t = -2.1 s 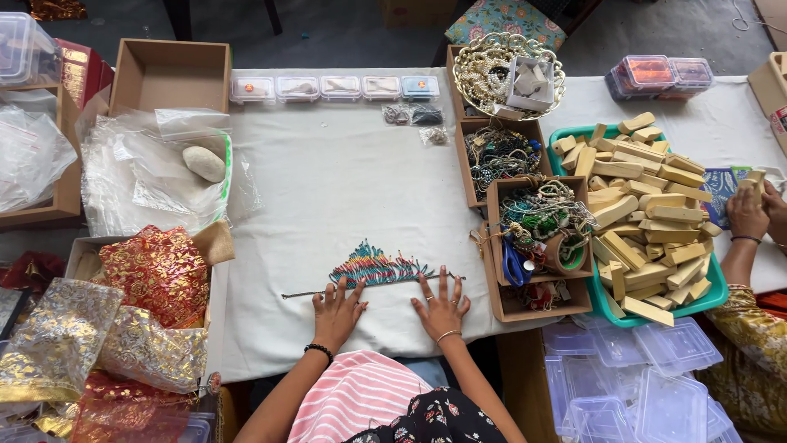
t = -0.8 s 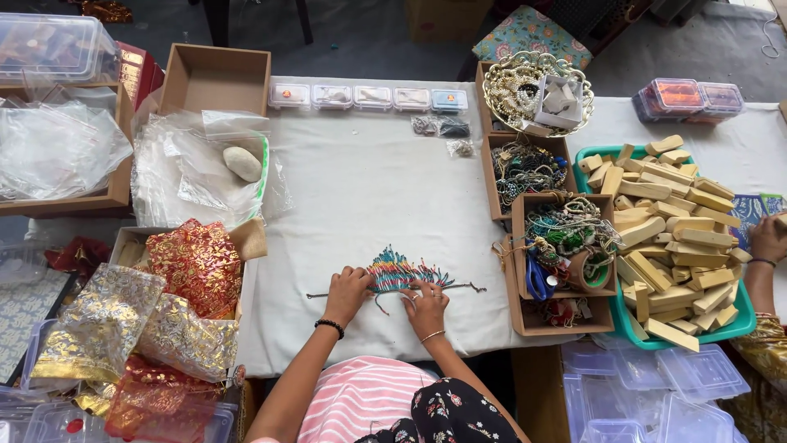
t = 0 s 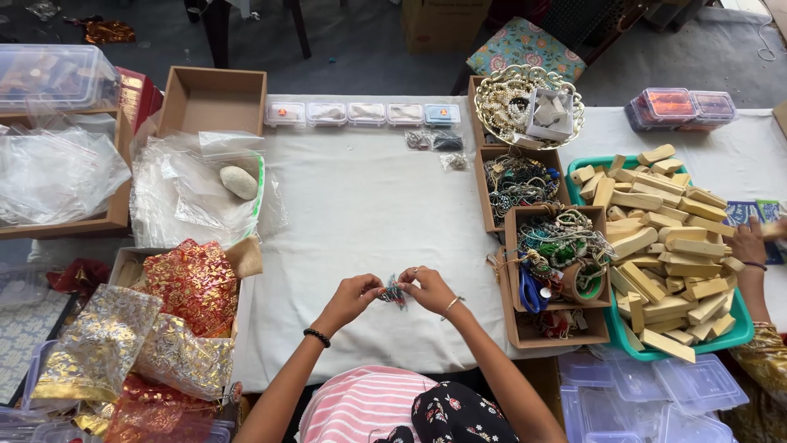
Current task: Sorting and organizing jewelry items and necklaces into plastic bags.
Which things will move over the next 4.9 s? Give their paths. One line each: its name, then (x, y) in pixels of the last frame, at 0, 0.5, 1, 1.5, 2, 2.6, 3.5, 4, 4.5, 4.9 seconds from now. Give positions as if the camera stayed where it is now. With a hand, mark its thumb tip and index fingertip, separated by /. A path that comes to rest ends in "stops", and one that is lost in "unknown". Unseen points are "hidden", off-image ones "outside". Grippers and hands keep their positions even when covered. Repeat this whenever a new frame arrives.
multicolored beaded fringe necklace: (392, 293) (401, 284) (385, 287) (380, 262) (384, 260) (390, 239) (409, 240) (385, 228) (373, 216) (392, 219)
left hand: (381, 290)/(380, 289) (389, 277)/(388, 278) (386, 269)/(382, 269) (380, 247)/(376, 245) (389, 245)/(375, 243) (393, 221)/(385, 221) (428, 222)/(420, 226) (400, 179)/(392, 184) (348, 184)/(345, 183) (351, 204)/(348, 197)
right hand: (400, 286)/(400, 283) (408, 282)/(404, 273) (394, 279)/(391, 274) (391, 261)/(393, 245) (394, 250)/(394, 240) (381, 266)/(378, 259) (376, 226)/(373, 216) (357, 301)/(345, 308) (445, 263)/(432, 259) (477, 236)/(470, 231)

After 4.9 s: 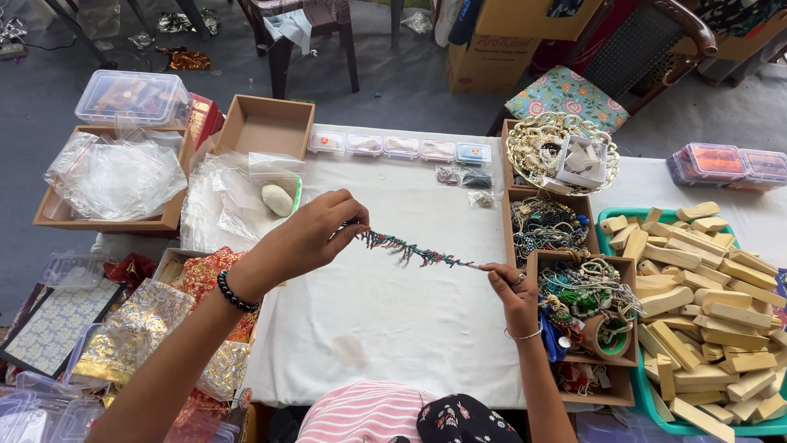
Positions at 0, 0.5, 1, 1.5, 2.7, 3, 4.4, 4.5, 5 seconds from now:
multicolored beaded fringe necklace: (406, 249) (384, 272) (386, 272) (381, 276) (363, 265) (390, 275) (447, 283) (441, 283) (438, 258)
left hand: (364, 232)/(363, 225) (392, 252)/(390, 242) (377, 260)/(377, 253) (376, 257)/(374, 249) (343, 245)/(342, 238) (357, 265)/(358, 253) (412, 278)/(418, 272) (415, 282)/(419, 272) (420, 252)/(420, 245)
right hand: (491, 272)/(484, 267) (374, 308)/(366, 307) (396, 281)/(387, 277) (396, 294)/(386, 294) (434, 306)/(425, 308) (451, 293)/(444, 293) (521, 283)/(511, 284) (519, 280)/(509, 280) (497, 267)/(491, 266)

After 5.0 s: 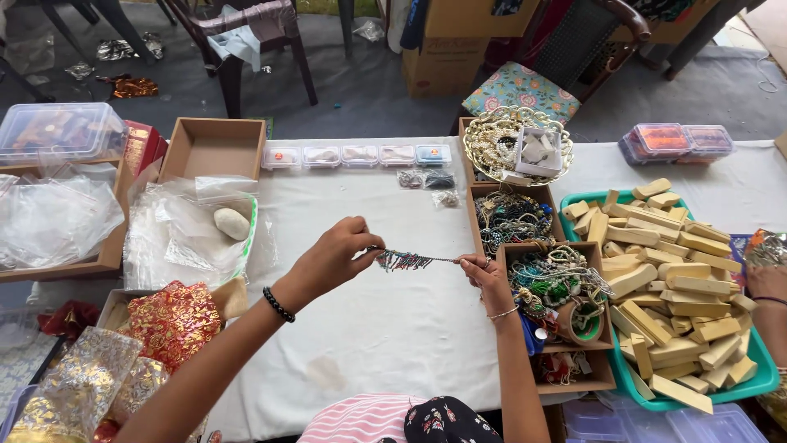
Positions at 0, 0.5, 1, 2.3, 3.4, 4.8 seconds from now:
multicolored beaded fringe necklace: (401, 260) (409, 252) (376, 252) (375, 257) (381, 261) (378, 270)
left hand: (378, 255)/(379, 248) (398, 247)/(397, 241) (378, 242)/(375, 238) (373, 242)/(368, 240) (383, 243)/(376, 241) (369, 256)/(365, 249)
right hand: (462, 262)/(457, 262) (447, 251)/(440, 251) (406, 253)/(397, 249) (382, 253)/(380, 247) (392, 252)/(392, 244) (399, 284)/(392, 270)

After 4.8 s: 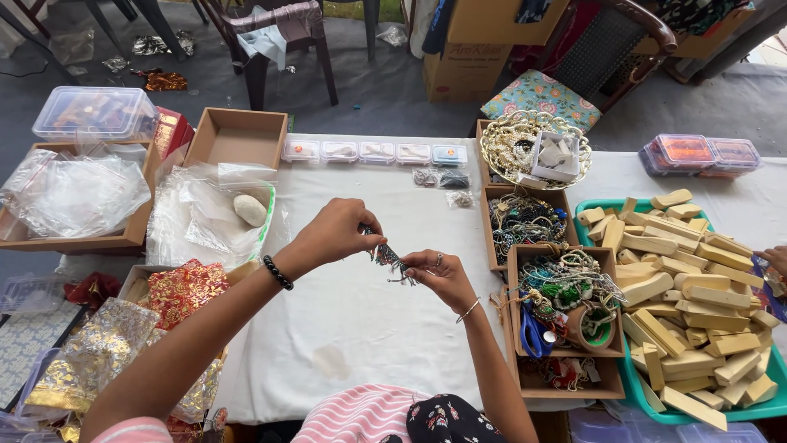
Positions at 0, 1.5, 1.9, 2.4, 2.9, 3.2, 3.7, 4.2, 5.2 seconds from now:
multicolored beaded fringe necklace: (389, 257) (413, 323) (408, 305) (389, 277) (384, 276) (386, 274) (384, 271) (382, 271) (388, 229)
left hand: (380, 241)/(377, 235) (370, 352)/(374, 350) (364, 332)/(372, 330) (329, 297)/(336, 286) (323, 291)/(327, 278) (339, 287)/(329, 277) (330, 273)/(328, 280) (322, 275)/(333, 279) (320, 221)/(321, 219)
right hand: (408, 273)/(402, 259) (464, 271)/(466, 266) (475, 261)/(476, 253) (490, 239)/(493, 230) (488, 238)/(491, 229) (487, 240)/(491, 231) (485, 242)/(489, 232) (484, 246)/(487, 237) (466, 213)/(473, 208)

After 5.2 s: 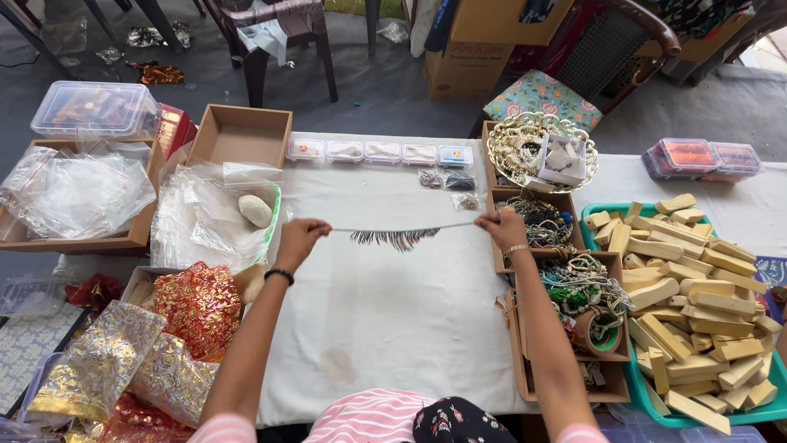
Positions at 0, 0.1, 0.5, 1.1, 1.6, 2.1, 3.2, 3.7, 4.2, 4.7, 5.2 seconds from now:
multicolored beaded fringe necklace: (396, 236) (399, 222) (396, 217) (399, 266) (393, 281) (391, 277) (390, 172) (393, 188) (398, 246) (400, 293) (394, 294)
left hand: (327, 228)/(328, 226) (330, 215)/(330, 214) (332, 214)/(331, 213) (325, 283)/(323, 283) (317, 295)/(315, 296) (313, 264)/(308, 264) (320, 155)/(317, 158) (325, 191)/(319, 194) (329, 262)/(320, 267) (323, 317)/(315, 320) (338, 320)/(336, 318)
right hand: (474, 221)/(480, 216) (475, 209)/(484, 207) (466, 209)/(473, 207) (464, 279)/(465, 277) (484, 290)/(488, 292) (497, 268)/(500, 268) (476, 169)/(481, 169) (471, 198)/(470, 198) (477, 262)/(478, 259) (490, 315)/(492, 316) (424, 304)/(424, 301)

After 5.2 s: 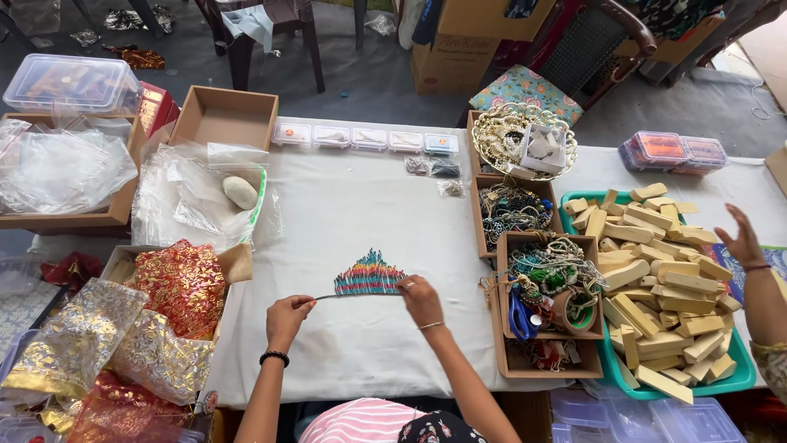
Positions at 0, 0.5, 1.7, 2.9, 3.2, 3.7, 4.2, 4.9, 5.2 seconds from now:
left hand: (313, 303)/(311, 302) (342, 301)/(342, 298) (351, 294)/(353, 307) (355, 299)/(345, 304) (355, 301)/(349, 307) (355, 295)/(347, 308) (353, 303)/(344, 312) (353, 305)/(345, 311) (341, 307)/(337, 296)
right hand: (400, 288)/(400, 285) (368, 303)/(365, 296) (399, 293)/(406, 296) (381, 297)/(387, 288) (385, 294)/(388, 289) (383, 295)/(394, 299) (380, 293)/(388, 298) (369, 295)/(378, 301) (361, 295)/(371, 293)

